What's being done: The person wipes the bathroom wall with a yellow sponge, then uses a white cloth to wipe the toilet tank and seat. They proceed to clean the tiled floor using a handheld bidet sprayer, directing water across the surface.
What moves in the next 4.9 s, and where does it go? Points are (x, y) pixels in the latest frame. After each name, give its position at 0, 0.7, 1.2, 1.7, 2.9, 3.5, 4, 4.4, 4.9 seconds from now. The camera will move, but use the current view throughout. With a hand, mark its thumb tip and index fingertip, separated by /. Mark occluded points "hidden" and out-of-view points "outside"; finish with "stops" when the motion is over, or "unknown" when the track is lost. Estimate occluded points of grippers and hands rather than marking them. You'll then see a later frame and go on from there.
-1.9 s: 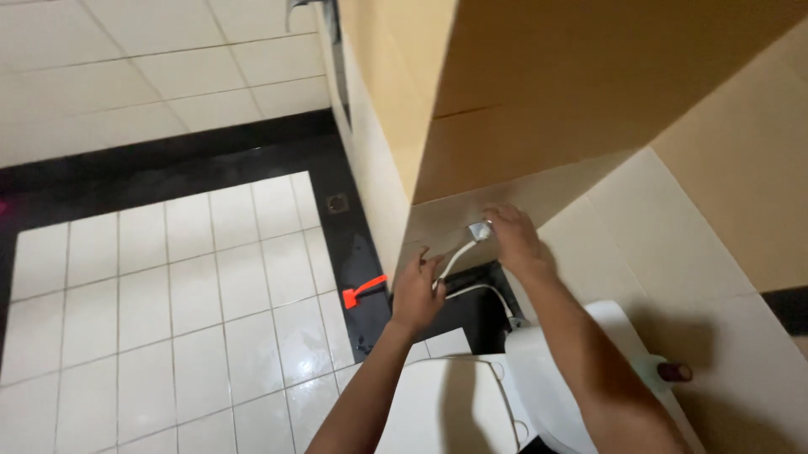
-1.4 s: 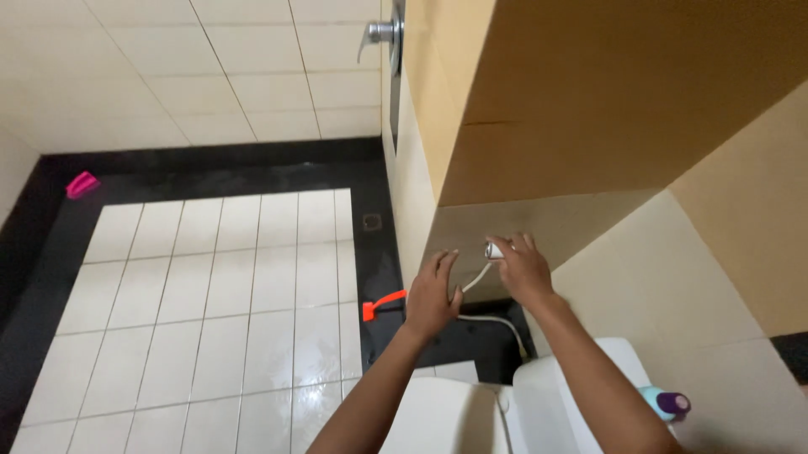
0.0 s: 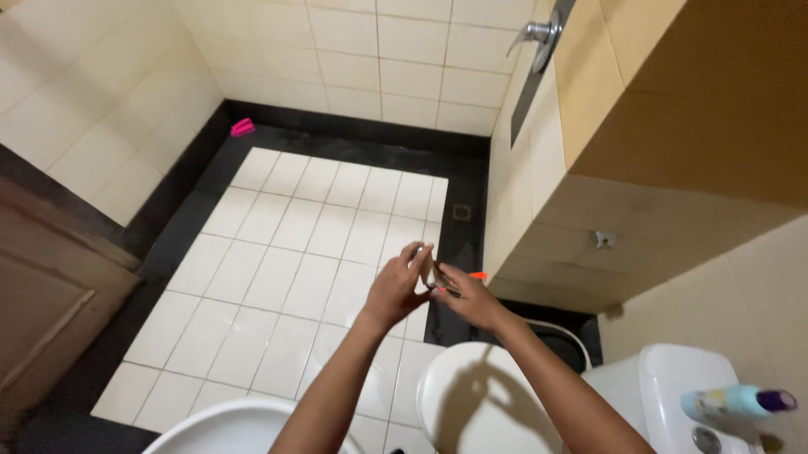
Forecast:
white handheld bidet sprayer with hose: (429, 270) (437, 282) (442, 285) (448, 261) (388, 216) (383, 219) (409, 171) (417, 133) (420, 126)
left hand: (432, 294)/(427, 243) (442, 313)/(447, 263) (445, 319)/(453, 268) (430, 326)/(424, 273) (325, 264)/(307, 225) (329, 244)/(315, 207) (342, 195)/(330, 162) (392, 151)/(393, 123) (410, 140)/(415, 122)
right hand: (436, 294)/(441, 266) (442, 306)/(444, 277) (447, 309)/(455, 280) (461, 290)/(458, 261) (385, 231)/(388, 208) (380, 236)/(380, 215) (408, 183)/(407, 166) (415, 142)/(416, 132) (417, 137)/(419, 126)

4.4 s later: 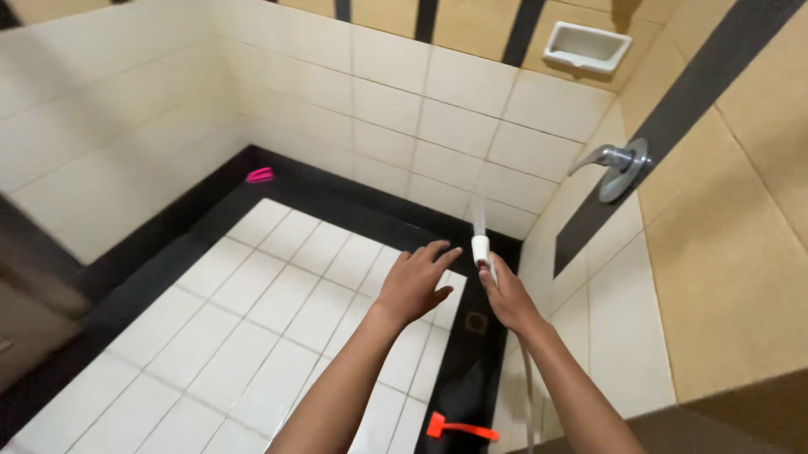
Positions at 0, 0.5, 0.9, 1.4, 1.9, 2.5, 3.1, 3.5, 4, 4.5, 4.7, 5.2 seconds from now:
white handheld bidet sprayer with hose: (481, 251) (483, 241) (469, 269) (457, 267) (462, 275) (473, 278) (468, 287) (428, 287) (390, 287) (420, 280) (442, 281) (494, 285)
left hand: (448, 287)/(456, 246) (472, 262)/(483, 240) (458, 280)/(468, 263) (450, 283)/(455, 266) (459, 290)/(462, 272) (467, 292)/(472, 275) (464, 300)/(469, 282) (428, 301)/(429, 283) (390, 301)/(391, 285) (419, 294)/(421, 278) (440, 293)/(443, 277) (486, 297)/(495, 282)
right hand: (482, 271)/(483, 253) (482, 258)/(485, 241) (467, 286)/(470, 268) (454, 282)/(457, 268) (459, 289)/(461, 275) (470, 293)/(473, 280) (467, 300)/(467, 285) (431, 301)/(434, 287) (393, 301)/(393, 288) (421, 295)/(427, 281) (442, 294)/(444, 281) (492, 298)/(495, 288)

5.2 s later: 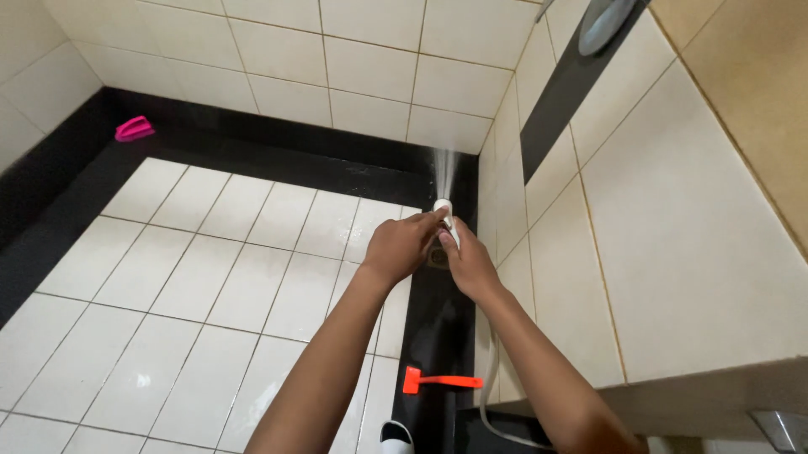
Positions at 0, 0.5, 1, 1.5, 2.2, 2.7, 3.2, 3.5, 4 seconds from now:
white handheld bidet sprayer with hose: (443, 212) (392, 232) (270, 277) (222, 275) (204, 243) (279, 209) (368, 181) (414, 130) (457, 93)
left hand: (435, 232)/(445, 207) (391, 249)/(394, 226) (274, 297)/(269, 273) (228, 297)/(221, 270) (214, 271)/(204, 239) (287, 238)/(282, 203) (370, 200)/(370, 171) (405, 155)/(414, 123) (445, 111)/(461, 81)
right hand: (443, 232)/(445, 217) (396, 249)/(394, 237) (285, 293)/(289, 271) (238, 292)/(239, 269) (226, 264)/(226, 234) (295, 233)/(286, 207) (376, 205)/(382, 182) (415, 160)/(421, 145) (452, 126)/(460, 112)

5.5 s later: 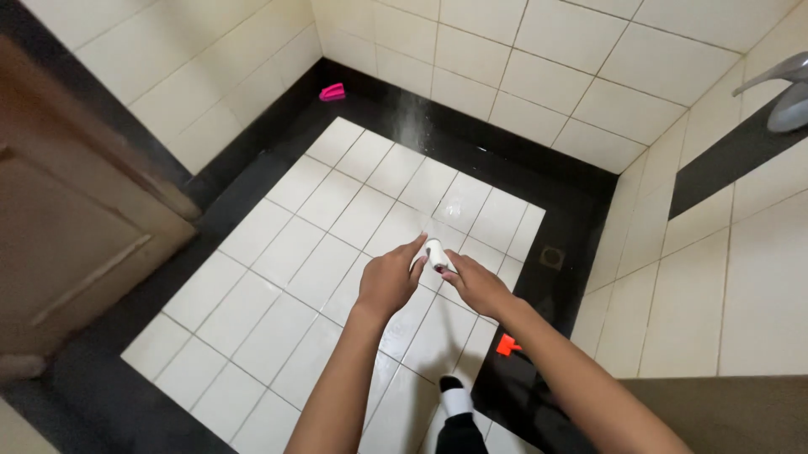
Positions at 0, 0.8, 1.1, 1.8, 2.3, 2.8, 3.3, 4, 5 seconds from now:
white handheld bidet sprayer with hose: (436, 253) (443, 294) (447, 266) (464, 288) (532, 392) outside outside (769, 295) outside
left hand: (424, 261)/(425, 238) (439, 316)/(443, 288) (441, 284)/(446, 257) (459, 320)/(461, 287) outside/(529, 401) outside outside (772, 352)/(759, 266) outside
right hand: (443, 273)/(446, 251) (448, 315)/(454, 287) (451, 287)/(456, 262) (467, 315)/(474, 287) (534, 431)/(536, 387) outside outside (726, 354)/(742, 314) (800, 361)/outside

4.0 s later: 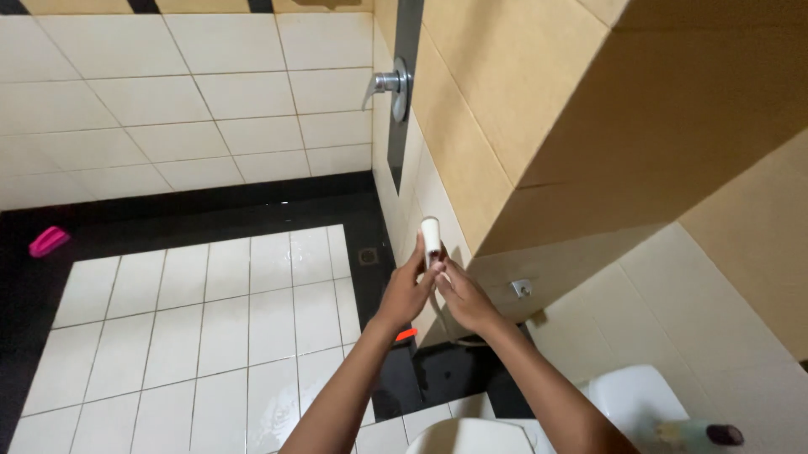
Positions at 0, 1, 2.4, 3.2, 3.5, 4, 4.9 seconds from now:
white handheld bidet sprayer with hose: (432, 238) (451, 227) (386, 419) outside outside outside outside
left hand: (440, 267)/(418, 230) (458, 261)/(456, 223) (409, 446)/(383, 411) outside outside outside outside
right hand: (437, 275)/(435, 251) (457, 261)/(462, 237) (407, 430)/(397, 405) outside outside outside outside

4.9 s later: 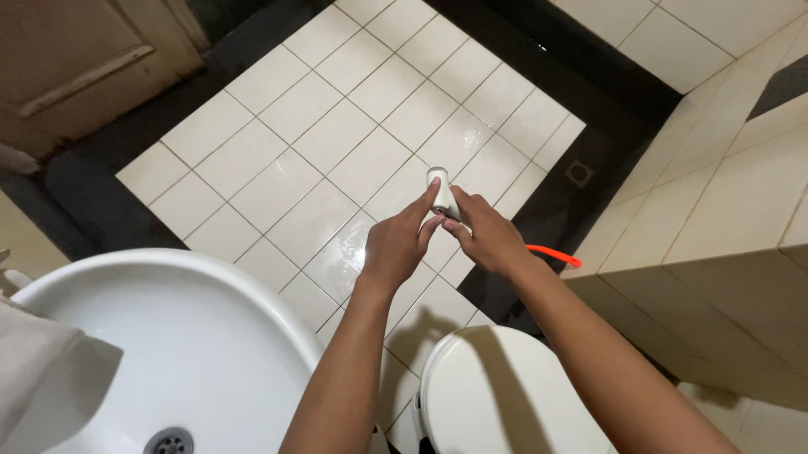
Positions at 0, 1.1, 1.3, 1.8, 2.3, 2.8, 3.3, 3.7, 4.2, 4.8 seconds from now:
white handheld bidet sprayer with hose: (441, 190) (441, 194) (443, 197) (441, 199) (443, 215) (440, 226) (439, 206) (411, 171) (396, 189) (542, 153)
left hand: (442, 219)/(437, 179) (446, 221)/(437, 183) (447, 222)/(438, 185) (446, 223)/(436, 186) (447, 236)/(436, 205) (442, 231)/(436, 218) (437, 224)/(429, 204) (422, 203)/(411, 172) (404, 205)/(391, 188) (541, 186)/(545, 136)
right hand: (444, 223)/(451, 185) (450, 226)/(453, 193) (448, 226)/(454, 193) (448, 227)/(450, 197) (452, 240)/(452, 213) (449, 251)/(451, 222) (448, 236)/(450, 205) (426, 203)/(427, 170) (409, 215)/(409, 188) (537, 193)/(541, 162)

